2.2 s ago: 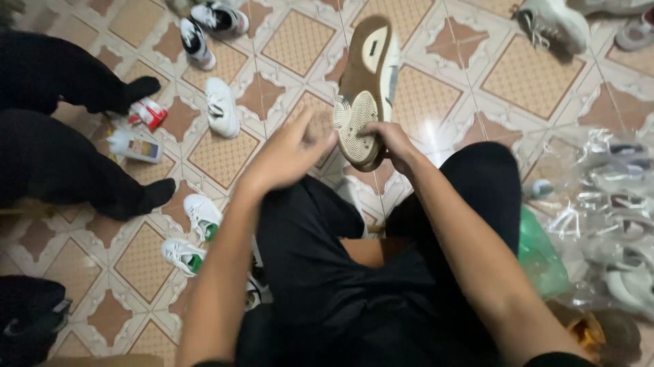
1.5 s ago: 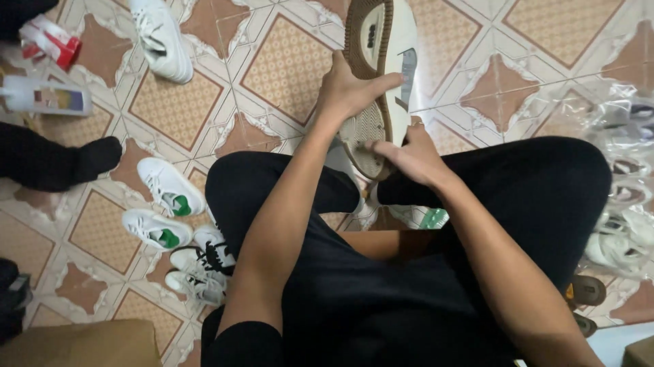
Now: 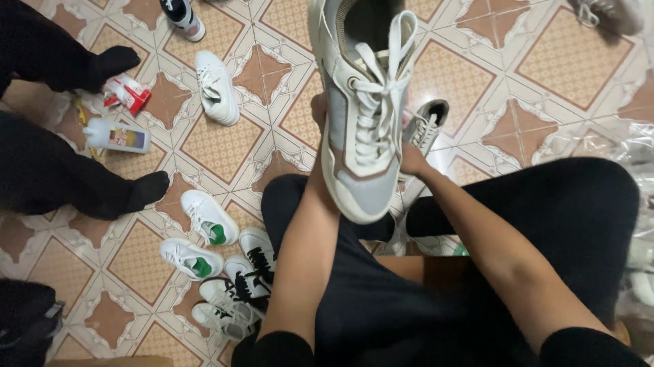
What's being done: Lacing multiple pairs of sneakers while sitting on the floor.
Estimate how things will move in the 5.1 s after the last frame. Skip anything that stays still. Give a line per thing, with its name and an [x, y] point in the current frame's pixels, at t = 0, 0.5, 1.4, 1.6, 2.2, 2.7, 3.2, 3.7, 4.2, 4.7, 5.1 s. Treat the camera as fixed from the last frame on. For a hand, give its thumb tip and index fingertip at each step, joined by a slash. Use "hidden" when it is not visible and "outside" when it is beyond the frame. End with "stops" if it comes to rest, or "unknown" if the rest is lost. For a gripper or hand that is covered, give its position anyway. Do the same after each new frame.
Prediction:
cream and grey sneaker with brown trim: [363, 102] [375, 131] [415, 100] [421, 106] [414, 112] [385, 104] [369, 96] [399, 106] [394, 117] [392, 114] [371, 98]
cream and grey sneaker with brown trim: [425, 128] [421, 148] stops
left hand: [338, 101]/[368, 82] [363, 147]/[375, 103] [407, 95]/[417, 71] [415, 95]/[418, 97] [418, 91]/[423, 103] [384, 71]/[399, 62] [354, 68]/[372, 60] [386, 104]/[389, 63] [383, 90]/[383, 100] [383, 84]/[371, 96] [363, 71]/[380, 68]
right hand: [384, 150]/[384, 149] [434, 145]/[428, 134] [466, 89]/[474, 98] [476, 94]/[485, 110] [467, 92]/[480, 104] [561, 38]/[563, 64] [609, 33]/[629, 28] [449, 126]/[451, 114] [449, 132]/[450, 132] [562, 112]/[538, 91] outside

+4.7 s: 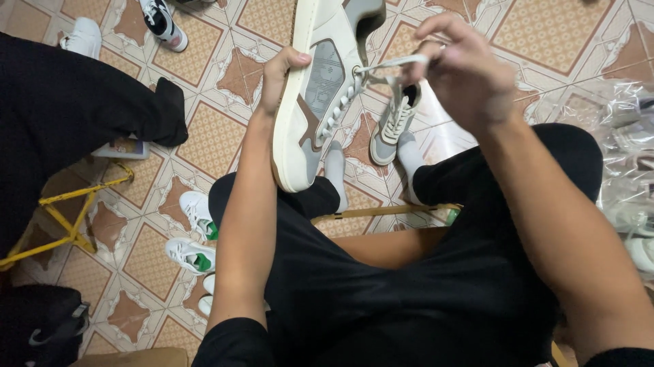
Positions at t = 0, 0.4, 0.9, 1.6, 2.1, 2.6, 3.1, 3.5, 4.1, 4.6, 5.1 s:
cream and grey sneaker with brown trim: [321, 84] [295, 70] [311, 78] [342, 90] [358, 89] [351, 79] [349, 78] [354, 101] [356, 98] [354, 102] [360, 106]
left hand: [306, 55]/[297, 68] [279, 44]/[300, 40] [295, 56]/[301, 38] [328, 51]/[361, 47] [344, 64]/[369, 61] [339, 68]/[341, 61] [341, 64]/[332, 57] [344, 64]/[377, 62] [340, 68]/[355, 80] [340, 75]/[328, 91] [347, 76]/[339, 94]
right hand: [440, 55]/[419, 39] outside [373, 66]/[365, 53] [445, 20]/outside [384, 59]/[389, 65] [387, 56]/[391, 55] [399, 46]/[402, 56] [404, 46]/[416, 40] [391, 68]/[391, 69] [393, 102]/[384, 102] [397, 106]/[382, 99]

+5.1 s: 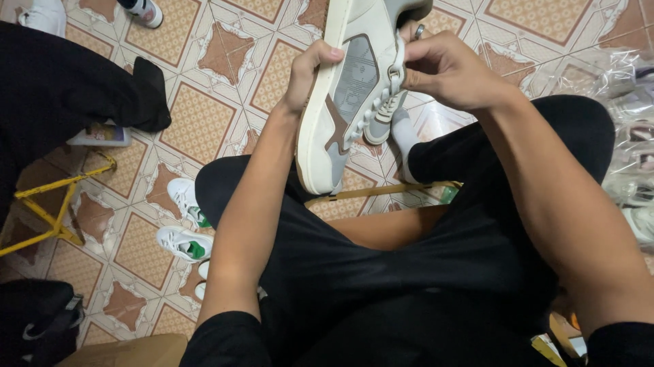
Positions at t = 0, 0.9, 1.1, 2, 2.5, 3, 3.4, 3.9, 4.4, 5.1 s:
cream and grey sneaker with brown trim: [354, 84] [364, 72] [374, 88] [369, 73] [371, 103] [367, 114] [386, 190] [435, 331] [415, 314] [422, 292]
left hand: [339, 51]/[330, 70] [336, 46]/outside [372, 117]/[365, 86] [366, 86]/[359, 80] [357, 79]/[348, 87] [357, 71]/[365, 81] [388, 143]/[402, 147] [456, 274]/[459, 265] [435, 278]/[443, 269] [436, 244]/[431, 210]
right hand: [394, 83]/[378, 75] [384, 99]/[376, 91] [373, 86]/[384, 92] [364, 74]/[361, 85] [370, 80]/[367, 75] [381, 64]/[378, 62] [401, 160]/[395, 151] [467, 310]/[464, 310] [451, 290]/[448, 281] [441, 256]/[447, 257]

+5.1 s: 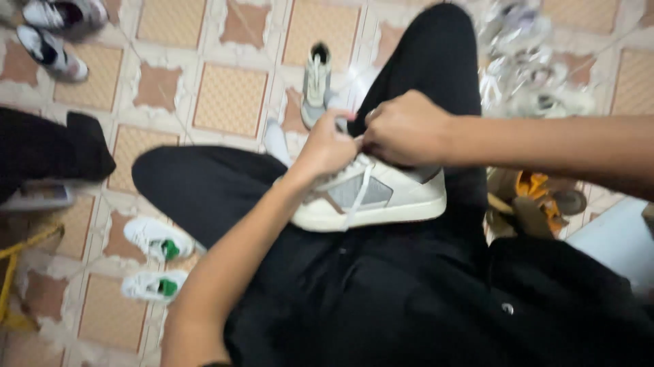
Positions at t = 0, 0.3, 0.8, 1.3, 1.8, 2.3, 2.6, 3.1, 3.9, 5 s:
cream and grey sneaker with brown trim: [370, 192] [367, 195] [358, 185] [360, 183] [369, 173] [372, 175] [382, 182] [390, 214] [327, 251] [316, 264]
left hand: [367, 143]/[356, 120] [354, 147]/[334, 131] [348, 148]/[333, 135] [344, 154]/[349, 147] [353, 144]/[355, 136] [351, 146]/[362, 148] [351, 151]/[362, 147] [358, 182]/[359, 189] [332, 263]/[334, 266] [331, 268]/[325, 281]
right hand: [371, 147]/[377, 146] [360, 150]/[367, 149] [355, 145]/[361, 144] [350, 154]/[359, 144] [361, 145]/[358, 146] [369, 143]/[367, 148] [368, 154]/[370, 155] [368, 188]/[375, 194] [354, 260]/[354, 266] [350, 282]/[352, 258]

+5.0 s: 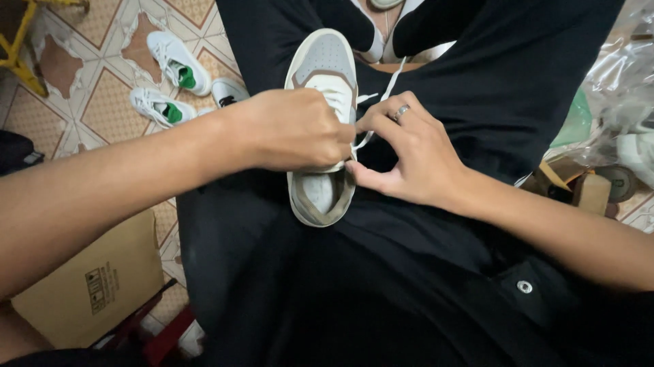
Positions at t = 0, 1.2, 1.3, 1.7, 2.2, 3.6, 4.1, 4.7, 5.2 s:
cream and grey sneaker with brown trim: [322, 124] [323, 123] [324, 124] [322, 124] [327, 124] [328, 123] [327, 125] [336, 122] [337, 128]
left hand: [335, 137]/[322, 147] [342, 156]/[331, 157] [342, 155]/[332, 155] [347, 155]/[338, 152] [349, 155]/[336, 153] [343, 138]/[340, 145] [343, 166]/[332, 163] [350, 190]/[346, 181] [344, 176]/[345, 169]
right hand: [348, 161]/[362, 137] [347, 168]/[360, 147] [346, 167]/[361, 147] [348, 167]/[366, 150] [351, 163]/[375, 152] [357, 162]/[366, 133] [353, 170]/[357, 133] [357, 177]/[361, 141] [358, 177]/[362, 143]

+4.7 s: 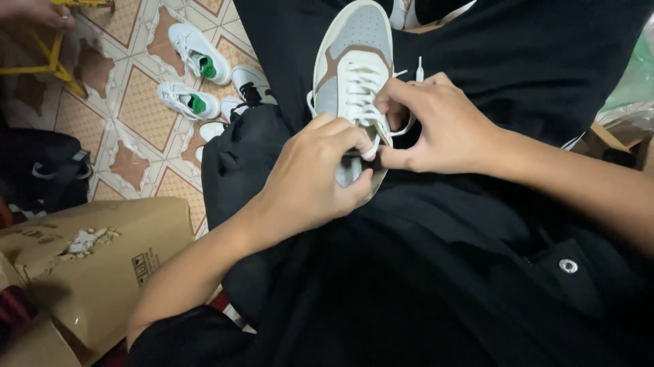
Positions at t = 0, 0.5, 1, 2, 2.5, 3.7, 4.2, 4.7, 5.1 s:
cream and grey sneaker with brown trim: [355, 98] [356, 104] [359, 106] [359, 102] [361, 100] [358, 98] [362, 98] [368, 95] [375, 93]
left hand: [373, 168]/[368, 159] [365, 154]/[366, 146] [364, 156]/[354, 147] [351, 146]/[329, 157] [340, 124]/[325, 129] [319, 168]/[313, 127] [391, 183]/[359, 176] [374, 171]/[343, 180] [353, 159]/[322, 164]
right hand: [381, 156]/[383, 117] [382, 156]/[384, 119] [383, 158]/[382, 118] [385, 152]/[388, 115] [386, 149]/[392, 113] [382, 115]/[386, 116] [385, 112]/[390, 120] [391, 104]/[400, 114] [395, 100]/[398, 111]

